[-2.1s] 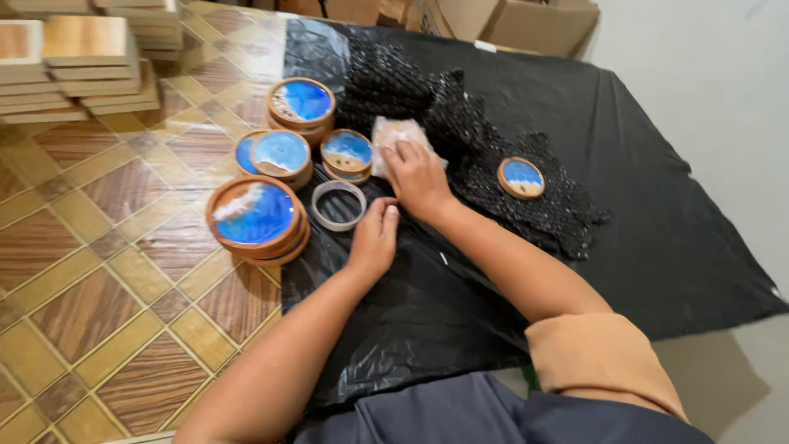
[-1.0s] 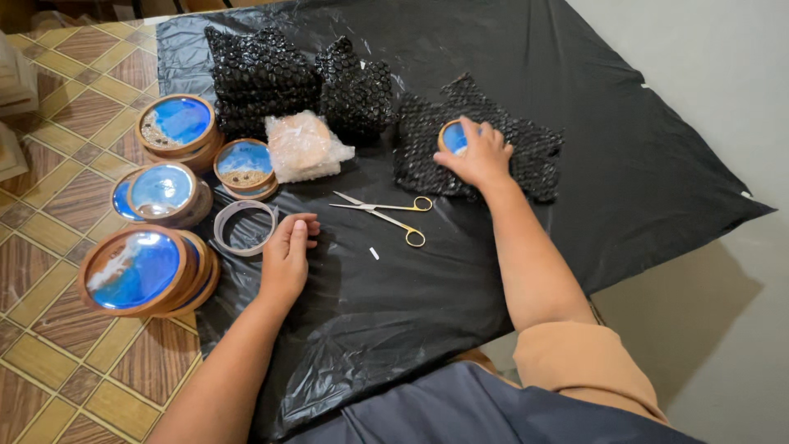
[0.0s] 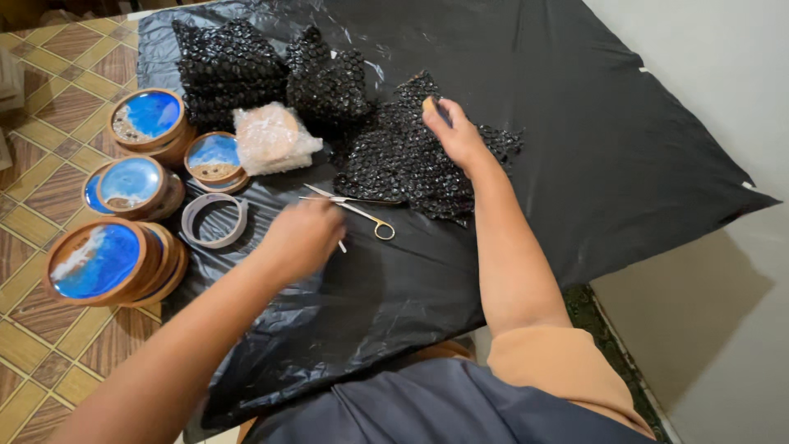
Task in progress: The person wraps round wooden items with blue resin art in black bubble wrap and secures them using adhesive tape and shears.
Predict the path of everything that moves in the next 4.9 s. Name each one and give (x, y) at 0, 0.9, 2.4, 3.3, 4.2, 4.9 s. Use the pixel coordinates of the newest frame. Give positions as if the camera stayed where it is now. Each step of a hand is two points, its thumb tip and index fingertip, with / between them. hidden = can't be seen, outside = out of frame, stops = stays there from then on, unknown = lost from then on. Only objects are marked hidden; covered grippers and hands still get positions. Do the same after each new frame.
small round wooden coaster with blue resin: (435, 112) (531, 93) (531, 94) (551, 86) (452, 115) (452, 126)
black bubble wrap sheet: (401, 154) (388, 89) (420, 105) (412, 102) (336, 122) (207, 300)
gold-handled scissors: (349, 206) (349, 206) (349, 206) (349, 206) (349, 206) (317, 210)
left hand: (342, 235)/(332, 228) (357, 137)/(363, 142) (384, 122)/(386, 120) (392, 139)/(382, 132) (290, 110)/(267, 84) (224, 243)/(235, 203)
right hand: (420, 112)/(439, 103) (578, 101)/(519, 72) (568, 98)/(525, 80) (543, 98)/(566, 80) (437, 137)/(442, 112) (322, 229)/(317, 200)

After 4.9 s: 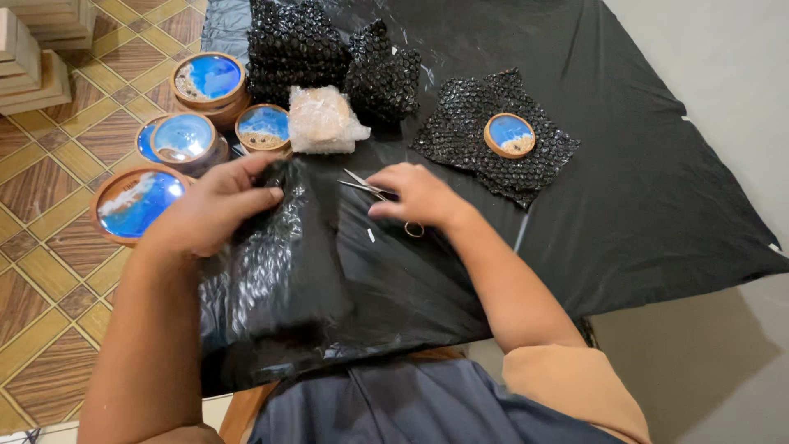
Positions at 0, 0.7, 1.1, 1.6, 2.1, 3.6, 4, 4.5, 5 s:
round wooden coaster with light blue resin: (184, 138) (184, 138) (184, 138) (184, 138) (184, 138) (184, 138) (201, 130) (226, 123) (340, 205)
black bubble wrap sheet: (281, 253) (326, 252) (328, 242) (341, 218) (335, 218) (327, 232) (329, 231) (336, 228) (347, 251)
gold-handled scissors: (374, 191) (410, 170) stops
left hand: (287, 205)/(302, 169) (330, 208)/(374, 188) (319, 199)/(339, 167) (342, 262)/(348, 223) (344, 266)/(351, 229) (310, 230)/(305, 211) (215, 146)/(182, 115) (239, 153)/(195, 83) (353, 240)/(306, 171)
right hand: (369, 212)/(367, 183) (384, 180)/(365, 169) (386, 221)/(367, 196) (395, 190)/(395, 176) (390, 200)/(385, 174) (320, 263)/(310, 228) (322, 266)/(298, 225) (324, 270)/(301, 222) (347, 192)/(325, 174)

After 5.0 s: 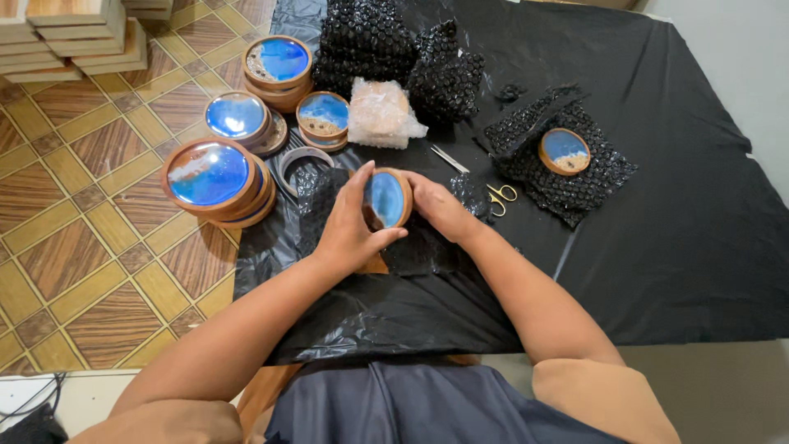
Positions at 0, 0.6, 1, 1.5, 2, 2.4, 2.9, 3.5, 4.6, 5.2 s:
round wooden coaster with light blue resin: (388, 199) (412, 207) (403, 216) (386, 218) (393, 217) hidden hidden hidden hidden hidden
black bubble wrap sheet: (397, 244) (379, 225) (374, 226) (376, 240) (399, 244) (399, 229) (391, 226) stops
roll of clear adhesive tape: (306, 170) (306, 170) (306, 170) (306, 170) (306, 170) (306, 170) (335, 172) (303, 155) (301, 165) (308, 163)
left hand: (403, 235)/(369, 161) (324, 197)/(310, 190) (323, 213)/(306, 213) (344, 193)/(331, 181) (371, 205)/(369, 187) (383, 215)/(396, 205) (350, 209)/(345, 188) (321, 185)/(312, 179) (333, 178)/(337, 163) (331, 183)/(326, 159)
right hand: (405, 187)/(384, 167) (408, 247)/(393, 174) (403, 256)/(386, 187) (390, 259)/(375, 187) (395, 246)/(387, 189) (401, 212)/(392, 194) (396, 209)/(400, 202) (401, 206)/(398, 202) stops

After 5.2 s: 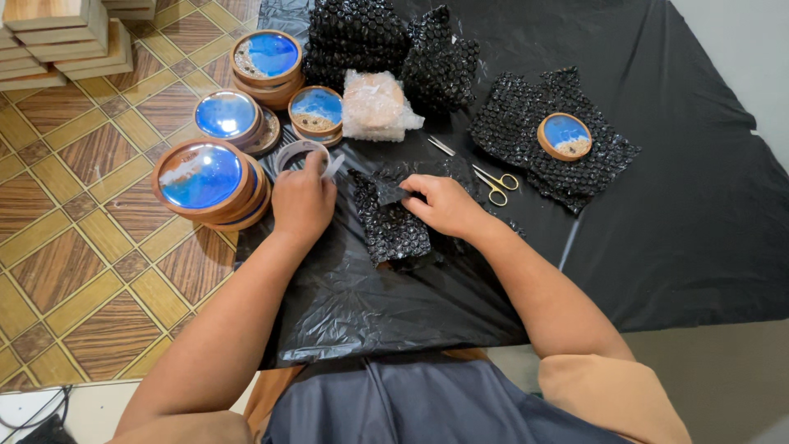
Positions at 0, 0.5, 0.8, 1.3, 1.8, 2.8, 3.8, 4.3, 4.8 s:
black bubble wrap sheet: (394, 220) (390, 221) (391, 222) (391, 219) (401, 226) (407, 221) (426, 220) (429, 218) (422, 217)
roll of clear adhesive tape: (302, 162) (295, 169) (289, 174) (294, 178) stops
left hand: (327, 180)/(321, 157) (333, 174)/(320, 147) (325, 177)/(322, 149) (332, 184)/(321, 147) (390, 236)/(388, 203) (401, 251)/(404, 206) (406, 244)/(416, 208) stops
right hand: (404, 201)/(402, 195) (400, 204)/(397, 197) (400, 204)/(399, 196) (401, 202)/(398, 197) (401, 196)/(404, 188) (408, 188)/(418, 186) (461, 190)/(481, 189) (449, 206)/(471, 201) (426, 200)/(425, 195)

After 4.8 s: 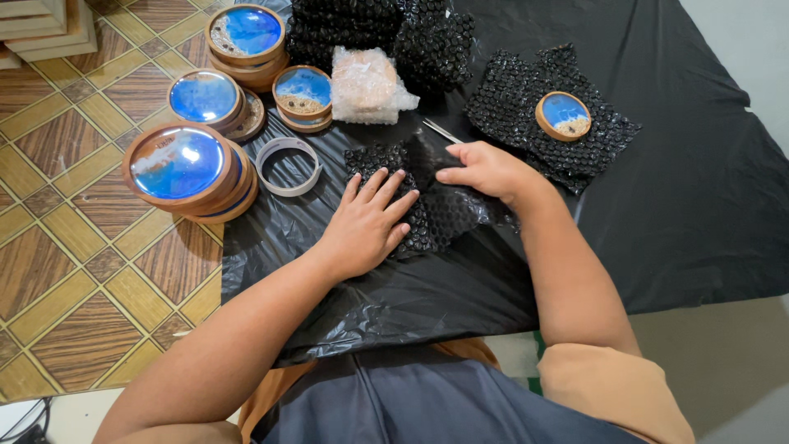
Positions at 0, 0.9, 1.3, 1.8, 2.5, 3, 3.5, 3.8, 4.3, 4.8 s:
black bubble wrap sheet: (422, 200) (391, 202) (392, 202) (386, 204) (375, 202) stops
left hand: (407, 229)/(416, 195) (386, 238)/(398, 188) (382, 223)/(385, 198) (380, 210)/(381, 186) (358, 207)/(356, 183) (353, 200)/(344, 195) (357, 199)/(336, 204) (371, 211)/(357, 203) stops
right hand: (427, 181)/(425, 176) (400, 199)/(401, 162) (399, 200)/(408, 186) (399, 193)/(400, 188) (385, 191)/(380, 172) (383, 193)/(372, 173) (380, 192)/(372, 179) (382, 189)/(373, 180) (388, 200)/(378, 185) (382, 201)/(382, 189)

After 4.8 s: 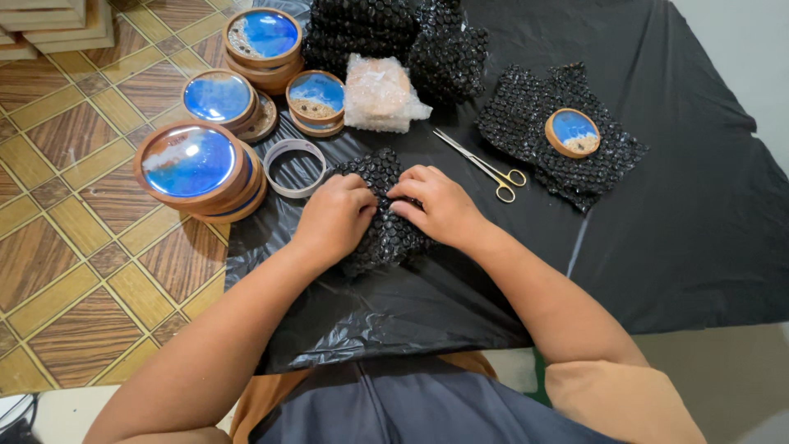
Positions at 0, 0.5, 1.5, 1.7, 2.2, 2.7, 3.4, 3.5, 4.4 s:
black bubble wrap sheet: (382, 215) (393, 208) (399, 257) (388, 252) (390, 183) (377, 163) (379, 180) (379, 183) (368, 168)
left hand: (374, 214)/(368, 209) (377, 220)/(370, 207) (388, 236)/(386, 206) (392, 232)/(391, 218) (380, 182)/(373, 166) (371, 169)/(359, 151) (396, 187)/(379, 165) (386, 182)/(371, 163) (368, 171)/(354, 155)
right hand: (391, 208)/(391, 196) (412, 188)/(416, 186) (395, 231)/(401, 189) (381, 226)/(391, 189) (510, 186)/(507, 176) (475, 146)/(478, 150) (403, 160)/(413, 175) (410, 163)/(414, 179) (495, 195)/(500, 180)

